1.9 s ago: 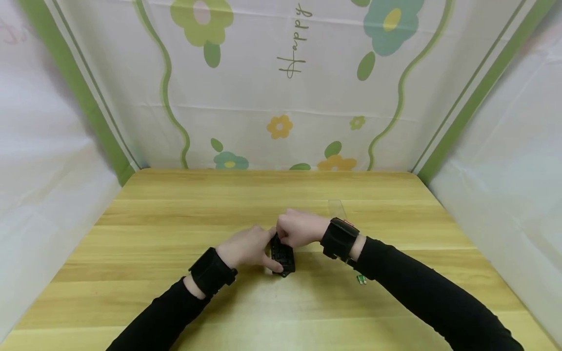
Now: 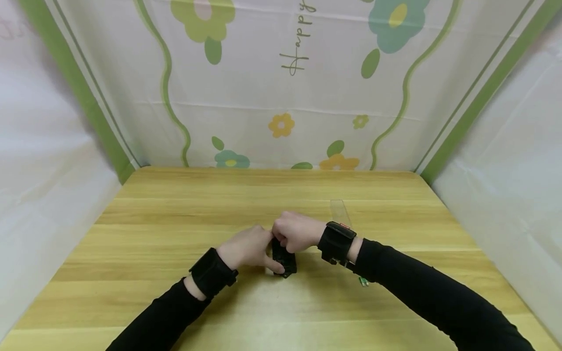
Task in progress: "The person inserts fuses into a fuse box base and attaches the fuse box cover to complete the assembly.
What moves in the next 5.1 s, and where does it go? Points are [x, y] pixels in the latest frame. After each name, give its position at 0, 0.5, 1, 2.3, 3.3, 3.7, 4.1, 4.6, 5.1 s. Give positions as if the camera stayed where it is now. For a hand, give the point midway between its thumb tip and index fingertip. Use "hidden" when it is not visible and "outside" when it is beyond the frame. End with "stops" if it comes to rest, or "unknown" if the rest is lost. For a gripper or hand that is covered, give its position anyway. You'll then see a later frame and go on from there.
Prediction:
left hand: [277, 264] [282, 258] [280, 261] [281, 254] stops
right hand: [286, 240] [284, 243] [285, 241] [289, 237] [332, 226] [347, 230] [363, 235] [373, 242] [373, 252]

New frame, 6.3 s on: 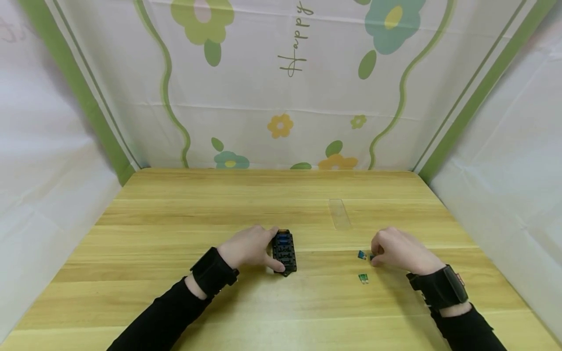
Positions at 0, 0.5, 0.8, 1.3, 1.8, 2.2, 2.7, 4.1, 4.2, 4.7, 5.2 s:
blue blade fuse: [371, 257] [371, 257] [371, 256] hidden hidden hidden hidden [367, 239] [365, 239] [359, 239] [341, 242]
right hand: [379, 264] [375, 263] [377, 261] [380, 257] [381, 251] [382, 249] [378, 250] [367, 242] [366, 243] [359, 243] [339, 246]

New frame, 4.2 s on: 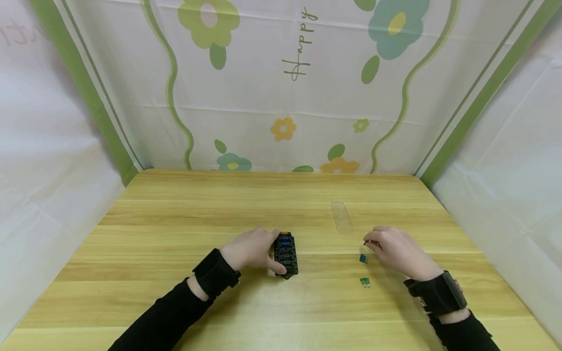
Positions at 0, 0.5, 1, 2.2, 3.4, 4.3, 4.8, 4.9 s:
blue blade fuse: [367, 243] [361, 243] [343, 245] [304, 244] [283, 247] [283, 248] [283, 248] hidden
right hand: [368, 246] [361, 246] [341, 249] [301, 247] [284, 252] stops

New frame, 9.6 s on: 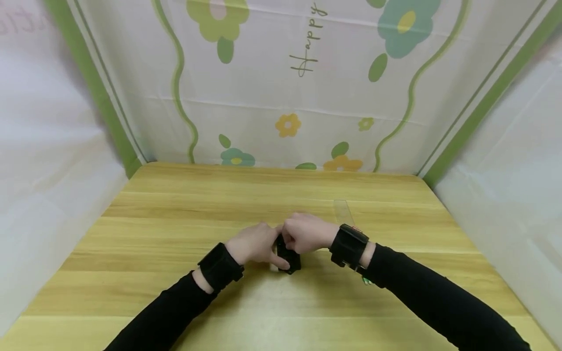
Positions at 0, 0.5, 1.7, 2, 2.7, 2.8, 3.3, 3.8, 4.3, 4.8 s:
right hand: [292, 247] [293, 246] [316, 242] [342, 241] [367, 254] [366, 255] [368, 259] stops

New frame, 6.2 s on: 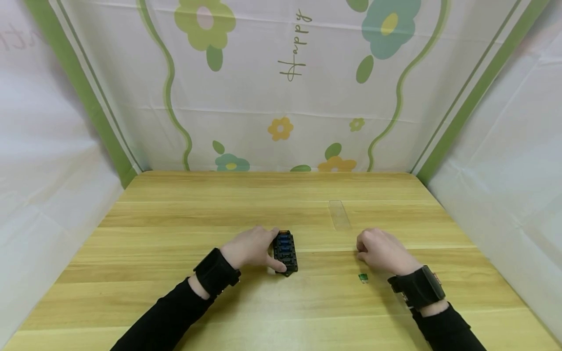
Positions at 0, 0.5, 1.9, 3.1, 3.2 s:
right hand: [362, 258] [362, 257] [361, 258] [355, 240] [355, 240]

